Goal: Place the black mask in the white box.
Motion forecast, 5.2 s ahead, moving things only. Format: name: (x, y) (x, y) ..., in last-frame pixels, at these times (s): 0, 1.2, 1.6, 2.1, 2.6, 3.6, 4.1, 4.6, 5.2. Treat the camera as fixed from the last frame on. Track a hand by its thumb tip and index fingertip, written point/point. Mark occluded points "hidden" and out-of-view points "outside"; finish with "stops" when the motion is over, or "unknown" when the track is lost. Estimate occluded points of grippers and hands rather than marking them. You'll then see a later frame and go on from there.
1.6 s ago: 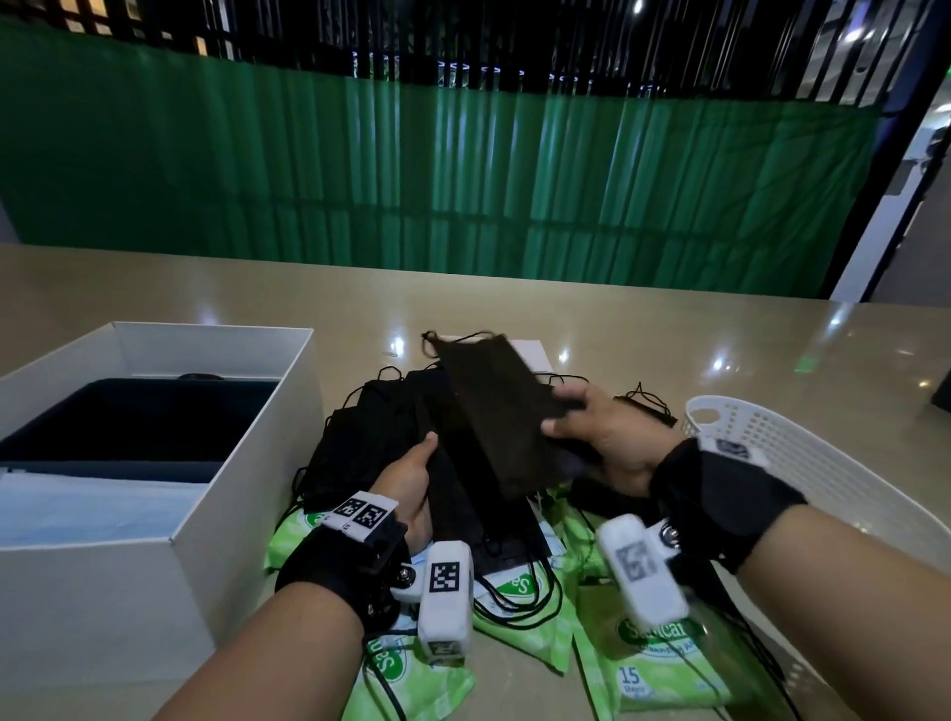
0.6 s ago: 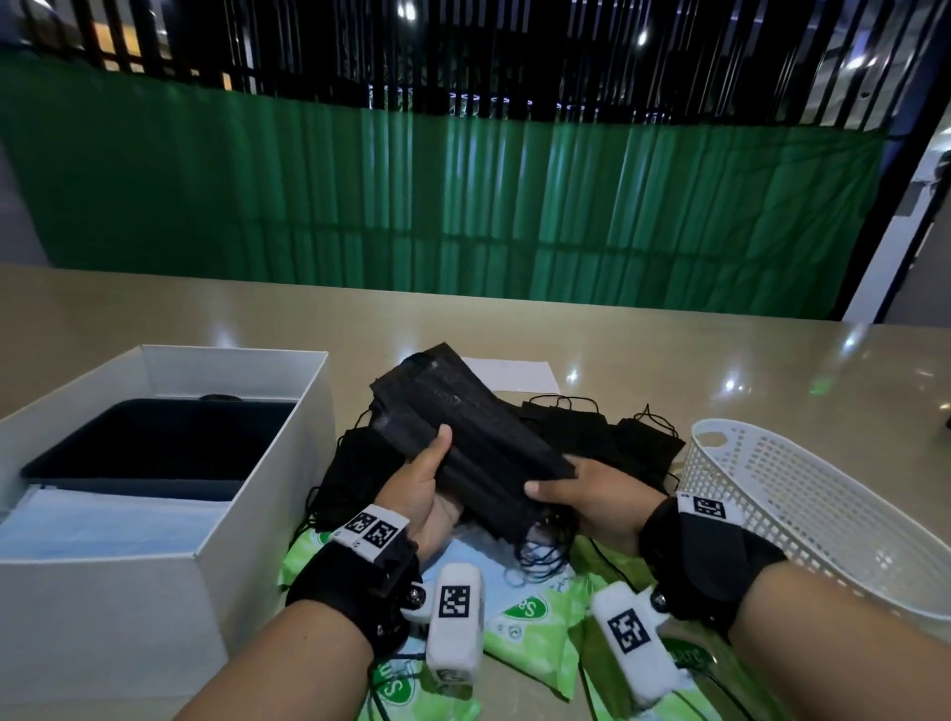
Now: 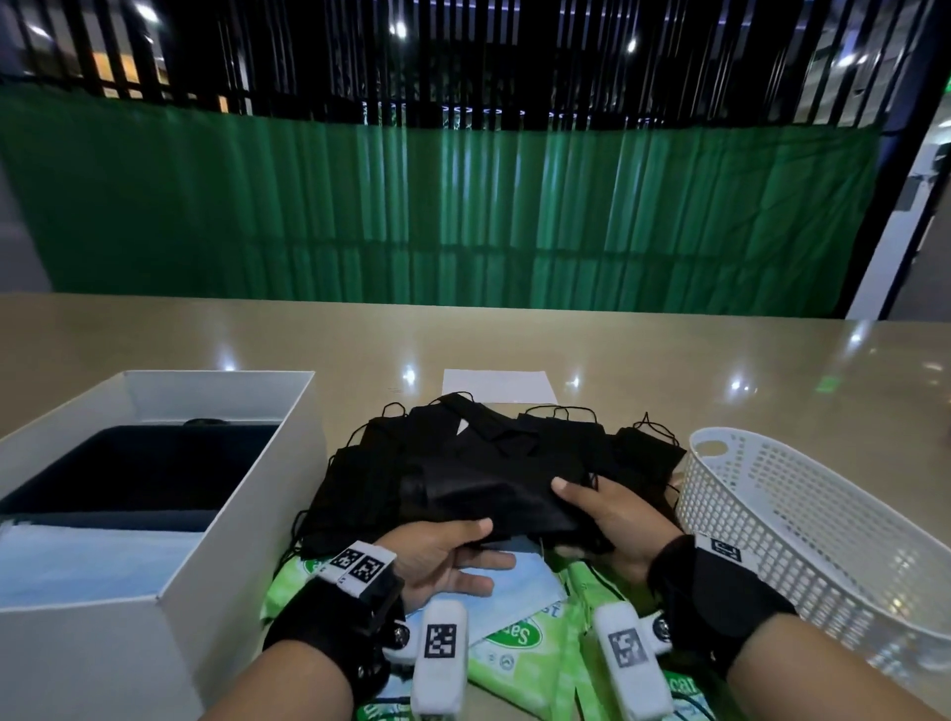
stack of black face masks: (502, 494) (524, 506) (538, 485) (543, 475) (528, 483) (501, 505) (477, 430) (195, 328) (107, 443)
left hand: (498, 524)/(511, 523) (460, 488)/(474, 487) (418, 453)/(430, 465) (442, 472)/(436, 474) (422, 418)/(444, 412) (390, 425)/(404, 439) (360, 321)/(373, 310) (114, 251)/(149, 258) (48, 381)/(33, 389)
right hand: (551, 478)/(542, 477) (572, 483)/(561, 471) (582, 481)/(570, 472) (586, 477)/(572, 465) (581, 482)/(563, 471) (596, 470)/(608, 493) (588, 459)/(581, 445) (466, 360)/(459, 353) (265, 417)/(259, 414)

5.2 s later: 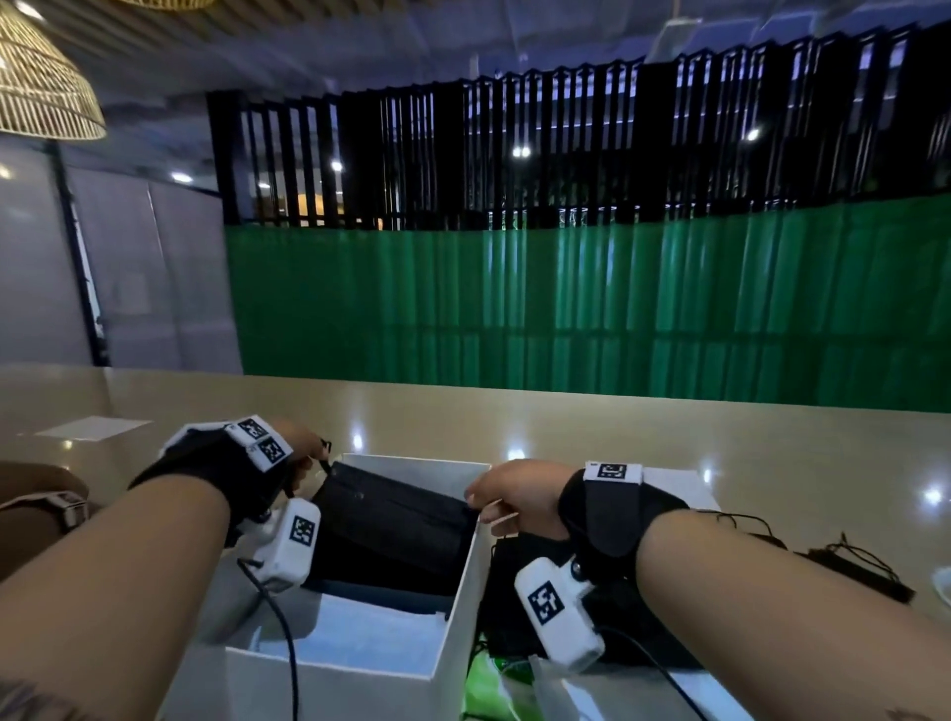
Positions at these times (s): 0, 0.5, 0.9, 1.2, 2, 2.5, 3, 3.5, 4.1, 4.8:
stack of black face masks: (395, 528) (418, 560) (418, 560) (418, 560) hidden hidden hidden hidden hidden hidden
stack of black face masks: hidden hidden (633, 604) (674, 614) (688, 550) (658, 577) (642, 543) (697, 526) (648, 522) (655, 655)
left hand: (311, 462)/(310, 470) (398, 429)/(388, 436) (609, 455)/(595, 459) (698, 641)/(661, 573) (674, 493)/(670, 480) (633, 520)/(621, 519) (600, 471)/(598, 469) (657, 459)/(673, 442) (592, 475)/(596, 470) (612, 621)/(604, 603)
right hand: (470, 508)/(463, 504) (621, 492)/(603, 489) (792, 566)/(800, 580) (843, 623)/(876, 653) outside/(832, 632) outside/(832, 633) outside/(830, 635) (748, 628)/(705, 526) (859, 532)/(837, 524) (824, 628)/(824, 602)

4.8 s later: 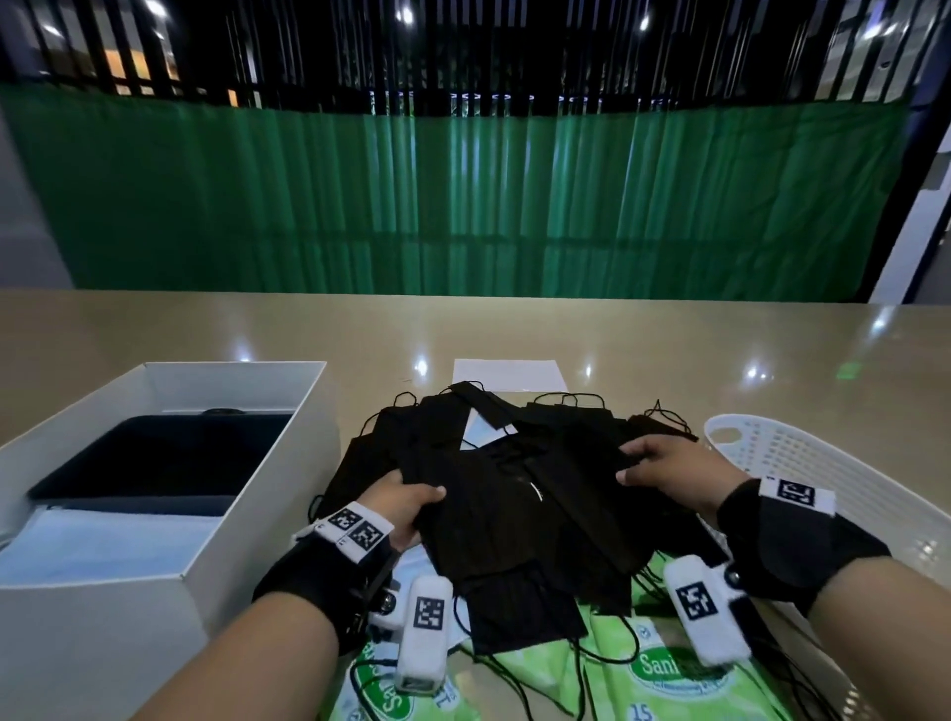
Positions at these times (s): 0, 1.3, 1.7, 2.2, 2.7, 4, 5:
stack of black face masks: (478, 517) (454, 522) (462, 516) (455, 524) (459, 523) (458, 527) (467, 501)
left hand: (444, 495)/(442, 481) (432, 458)/(458, 470) (442, 481)/(453, 470) (446, 487)/(465, 487) (453, 496)/(463, 486) (448, 506)/(454, 479) (455, 495)/(460, 465)
right hand: (614, 474)/(618, 454) (472, 486)/(476, 504) (482, 477)/(489, 496) (464, 467)/(470, 487) (488, 485)/(500, 488) (477, 520)/(492, 505) (490, 469)/(509, 463)

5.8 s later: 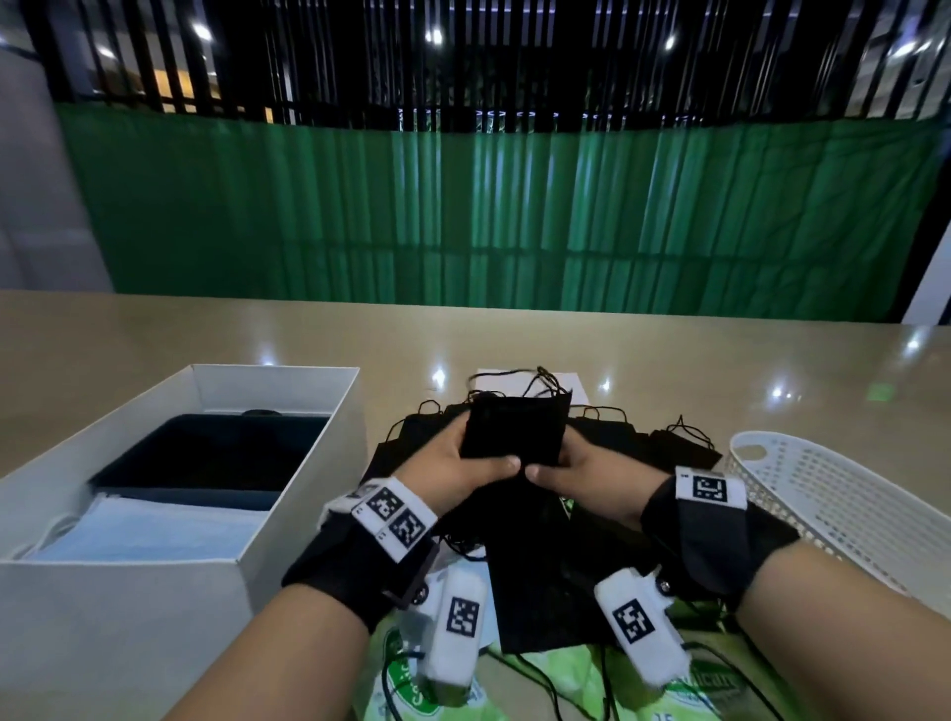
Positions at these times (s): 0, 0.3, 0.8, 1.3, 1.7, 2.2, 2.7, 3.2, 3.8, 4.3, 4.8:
stack of black face masks: (513, 461) (480, 421) (463, 508) (453, 513) (451, 513) (456, 514) (461, 518) (461, 523) (445, 520) (448, 522) (501, 457)
left hand: (519, 464)/(512, 425) (473, 435)/(477, 426) (443, 512)/(442, 495) (426, 521)/(437, 511) (432, 521)/(435, 515) (427, 521)/(436, 517) (443, 507)/(453, 498) (440, 514)/(453, 493) (426, 507)/(439, 513) (434, 498)/(442, 504) (486, 430)/(506, 423)
right hand: (514, 470)/(525, 427) (561, 445)/(564, 433) (618, 540)/(657, 541) (636, 508)/(649, 500) (607, 444)/(605, 451) (545, 557)/(561, 549) (535, 555)/(550, 543) (538, 538)/(552, 514) (537, 567)/(551, 559) (517, 588)/(526, 579) (613, 487)/(609, 471)

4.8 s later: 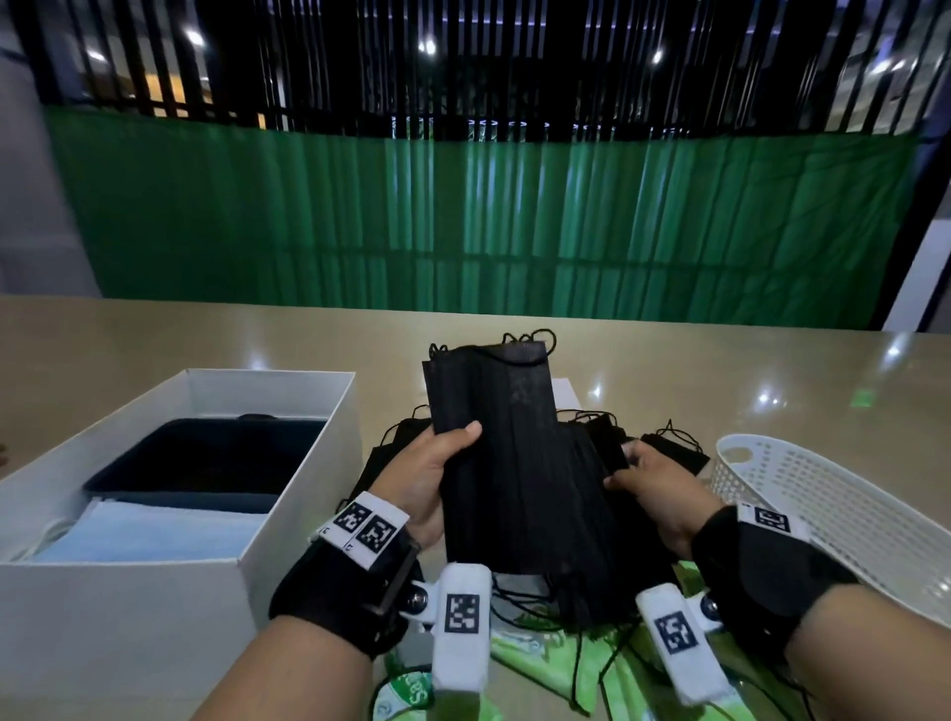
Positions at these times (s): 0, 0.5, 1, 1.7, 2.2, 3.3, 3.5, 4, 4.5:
stack of black face masks: (498, 458) (571, 484) (571, 498) (551, 489) (534, 499) (528, 465) (557, 473) (563, 501) (565, 516)
left hand: (483, 431)/(501, 425) (539, 447)/(556, 426) (546, 440)/(575, 440) (571, 490)/(542, 447) (536, 479)/(529, 433) (503, 426)/(509, 406) (486, 449)/(488, 436) (480, 470)/(485, 472) (478, 490)/(463, 495)
right hand: (606, 487)/(601, 472) (649, 466)/(633, 438) (592, 415)/(554, 432) (551, 461)/(538, 435) (589, 475)/(588, 475) (561, 511)/(552, 492) (606, 469)/(594, 466) (601, 514)/(586, 499) (602, 520)/(592, 503)

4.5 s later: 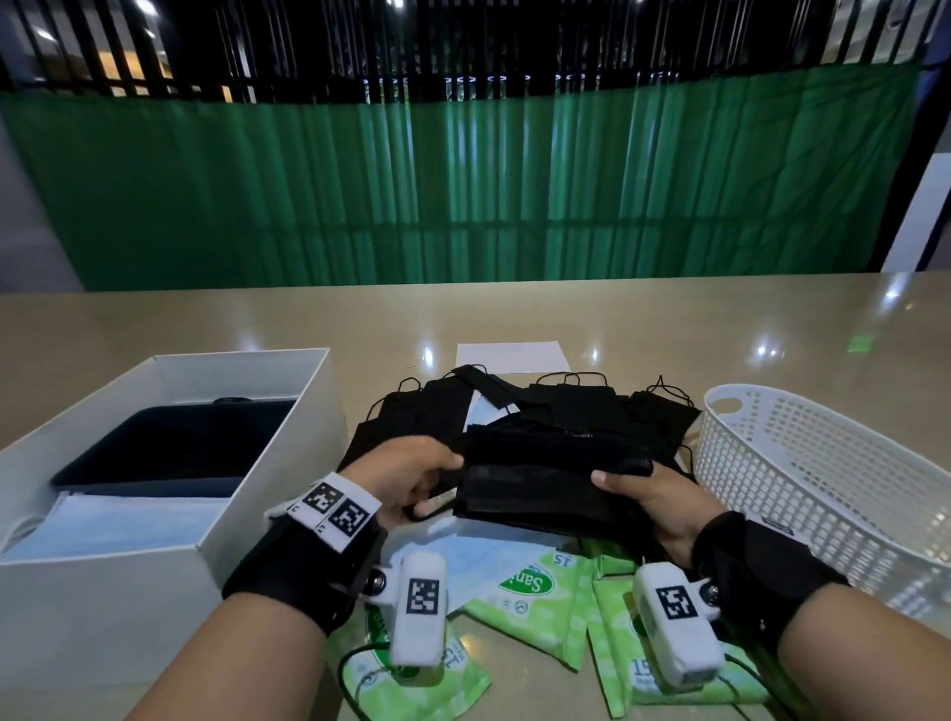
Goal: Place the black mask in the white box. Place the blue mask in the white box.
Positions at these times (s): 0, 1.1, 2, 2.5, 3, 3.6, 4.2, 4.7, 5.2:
stack of black face masks: (547, 480) (419, 316) (181, 448) stops
light blue face masks: (468, 562) (468, 562) (468, 562) (468, 562) (479, 539) (482, 471) (471, 515) (473, 500) (484, 507)
left hand: (457, 460)/(441, 466) (285, 269)/(288, 255) (115, 386)/(107, 392) (354, 298)/(353, 304) (472, 507)/(450, 491) (472, 437)/(453, 425) (451, 468)/(468, 456) (471, 459)/(490, 459) (503, 438)/(495, 451)
right hand: (587, 481)/(578, 465) (594, 335)/(591, 322) (297, 386)/(293, 370) (554, 371)/(550, 377) (642, 494)/(659, 471) (668, 515)/(656, 513) (525, 536)/(525, 491) (548, 452)/(559, 452) (538, 456)/(560, 448)

